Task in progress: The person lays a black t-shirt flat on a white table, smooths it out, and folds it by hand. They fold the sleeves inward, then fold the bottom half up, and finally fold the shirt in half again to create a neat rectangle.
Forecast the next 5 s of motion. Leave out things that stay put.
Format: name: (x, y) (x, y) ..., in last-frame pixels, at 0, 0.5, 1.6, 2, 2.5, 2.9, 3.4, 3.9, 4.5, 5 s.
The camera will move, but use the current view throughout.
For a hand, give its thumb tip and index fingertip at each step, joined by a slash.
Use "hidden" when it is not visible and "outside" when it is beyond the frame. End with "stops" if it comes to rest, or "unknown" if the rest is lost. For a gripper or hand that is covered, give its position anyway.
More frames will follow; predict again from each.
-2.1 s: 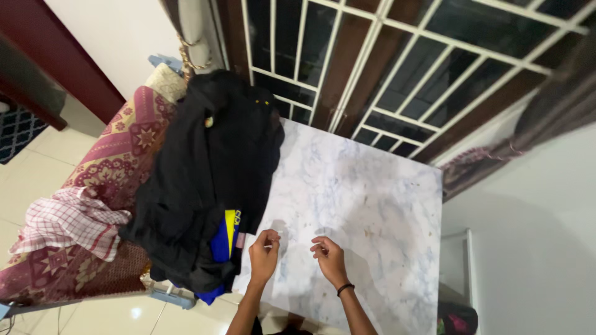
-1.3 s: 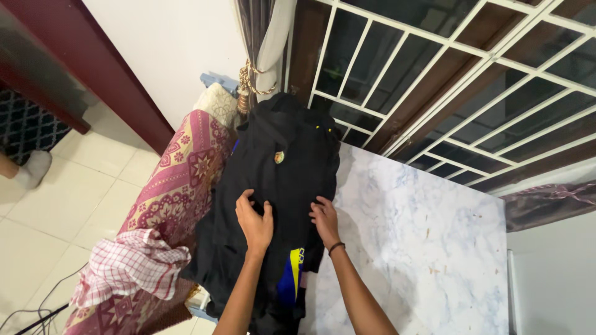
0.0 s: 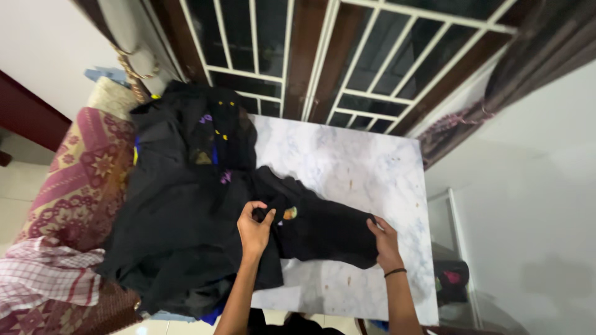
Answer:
black Hall & Oates t-shirt: (298, 228) (317, 247) (312, 260) (311, 257) (315, 255) (326, 239) (317, 179) (310, 194) (319, 197) (336, 215)
left hand: (274, 210)/(264, 209) (241, 202)/(231, 207) (279, 244)/(267, 229) (257, 240)/(250, 235) (273, 245)/(269, 236) (294, 195)/(283, 189) (280, 124)/(273, 111) (287, 224)/(274, 211) (306, 228)/(299, 234) (258, 236)/(260, 238)
right hand: (368, 222)/(367, 217) (437, 241)/(441, 238) (369, 237)/(371, 228) (378, 236)/(378, 231) (365, 232)/(368, 225) (411, 201)/(415, 201) (365, 128)/(375, 114) (357, 241)/(359, 237) (361, 248)/(362, 251) (418, 256)/(426, 256)

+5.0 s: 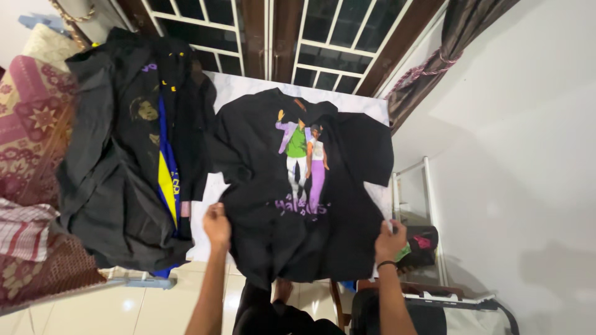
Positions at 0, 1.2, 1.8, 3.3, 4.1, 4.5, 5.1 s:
black Hall & Oates t-shirt: (301, 179) (294, 191) (293, 191) (297, 171) (298, 171) (304, 158) (294, 153)
left hand: (219, 204)/(223, 206) (194, 242)/(191, 238) (197, 250)/(188, 245) (239, 102)/(229, 104) (224, 99)/(220, 95) (233, 96)/(220, 95) (191, 106)/(184, 84)
right hand: (385, 218)/(393, 217) (399, 242)/(400, 246) (399, 244)/(401, 240) (377, 113)/(382, 111) (385, 132)/(398, 123) (385, 121)/(401, 113) (344, 133)/(352, 120)

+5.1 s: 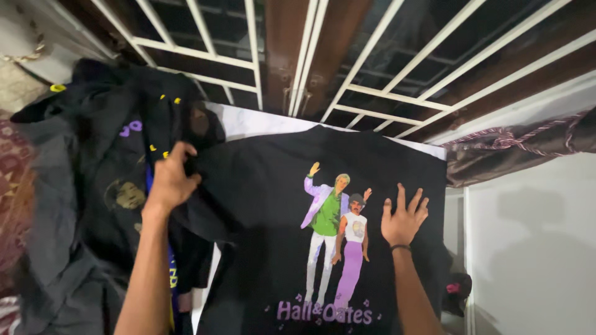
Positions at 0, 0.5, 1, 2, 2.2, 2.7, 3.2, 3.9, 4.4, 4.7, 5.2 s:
black Hall & Oates t-shirt: (328, 240) (317, 238) (311, 248) (300, 242) (295, 236) (292, 235) (294, 234) (294, 228) (306, 228) (303, 231) (306, 234)
left hand: (199, 175)/(192, 147) (182, 196)/(181, 181) (196, 219)/(192, 183) (151, 172)/(145, 132) (147, 162)/(139, 125) (162, 203)/(125, 185) (137, 228)/(132, 163) (243, 175)/(239, 157) (251, 168)/(240, 145) (249, 170)/(239, 149) (226, 287)/(217, 272)
right hand: (387, 201)/(399, 185) (377, 198)/(389, 181) (251, 209)/(241, 194) (239, 180)/(237, 156) (234, 174)/(231, 149) (232, 173)/(230, 148) (231, 174)/(229, 149) (268, 161)/(266, 142) (303, 156)/(312, 133) (311, 175)/(319, 153) (344, 257)/(352, 238)

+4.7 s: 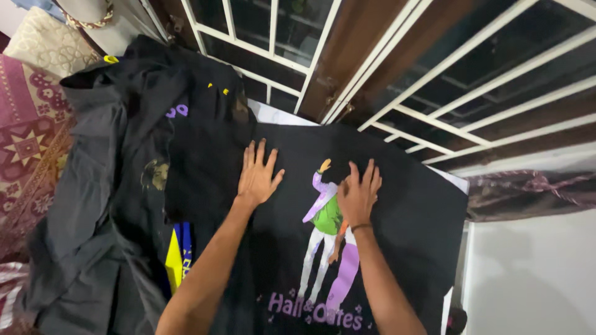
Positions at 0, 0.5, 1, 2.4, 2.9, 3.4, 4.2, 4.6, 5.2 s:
black Hall & Oates t-shirt: (328, 237) (330, 240) (335, 243) (330, 271) (330, 266) (331, 260) (328, 240) (322, 237) (325, 236)
left hand: (281, 170)/(274, 148) (247, 282)/(240, 266) (239, 286)/(233, 267) outside outside outside/(249, 327) (267, 242)/(261, 222) (267, 212)/(265, 191) (272, 210)/(267, 186)
right hand: (341, 182)/(352, 162) (364, 268)/(374, 250) (396, 291)/(409, 275) outside/(324, 316) outside/(323, 316) outside/(303, 316) (278, 257)/(281, 236) (274, 207)/(277, 187) (308, 168)/(323, 149)

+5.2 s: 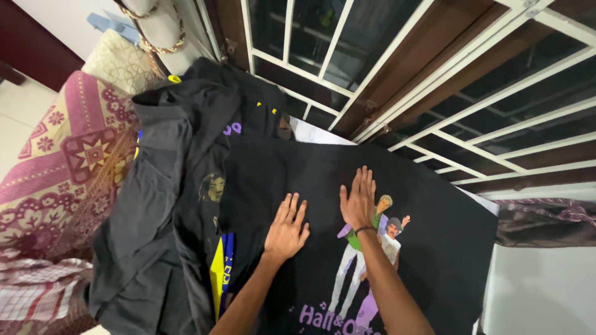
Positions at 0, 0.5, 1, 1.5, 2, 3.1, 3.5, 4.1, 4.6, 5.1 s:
right hand: (343, 187)/(360, 169) (315, 195)/(329, 174) (331, 166)/(352, 149) (331, 170)/(350, 152) (306, 198)/(310, 178) (383, 246)/(401, 235) (359, 216)/(374, 201) (372, 175)/(385, 162) (347, 166)/(360, 150) (402, 231)/(420, 219)

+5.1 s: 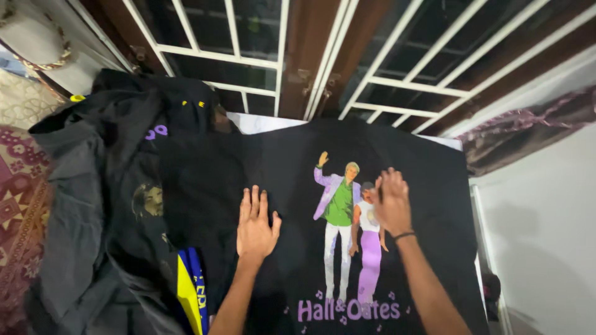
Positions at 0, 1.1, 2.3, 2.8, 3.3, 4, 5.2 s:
black Hall & Oates t-shirt: (345, 233) (342, 234) (344, 243) (339, 251) (336, 243) (357, 252) (343, 250)
left hand: (274, 212)/(261, 190) (273, 213)/(260, 192) (355, 289)/(355, 270) (404, 292)/(407, 278) (464, 327)/(473, 303) (379, 313)/(380, 295) outside
right hand: (372, 190)/(384, 171) (400, 153)/(411, 138) (418, 295)/(434, 280) outside outside (421, 295)/(436, 276) (427, 318)/(445, 301)

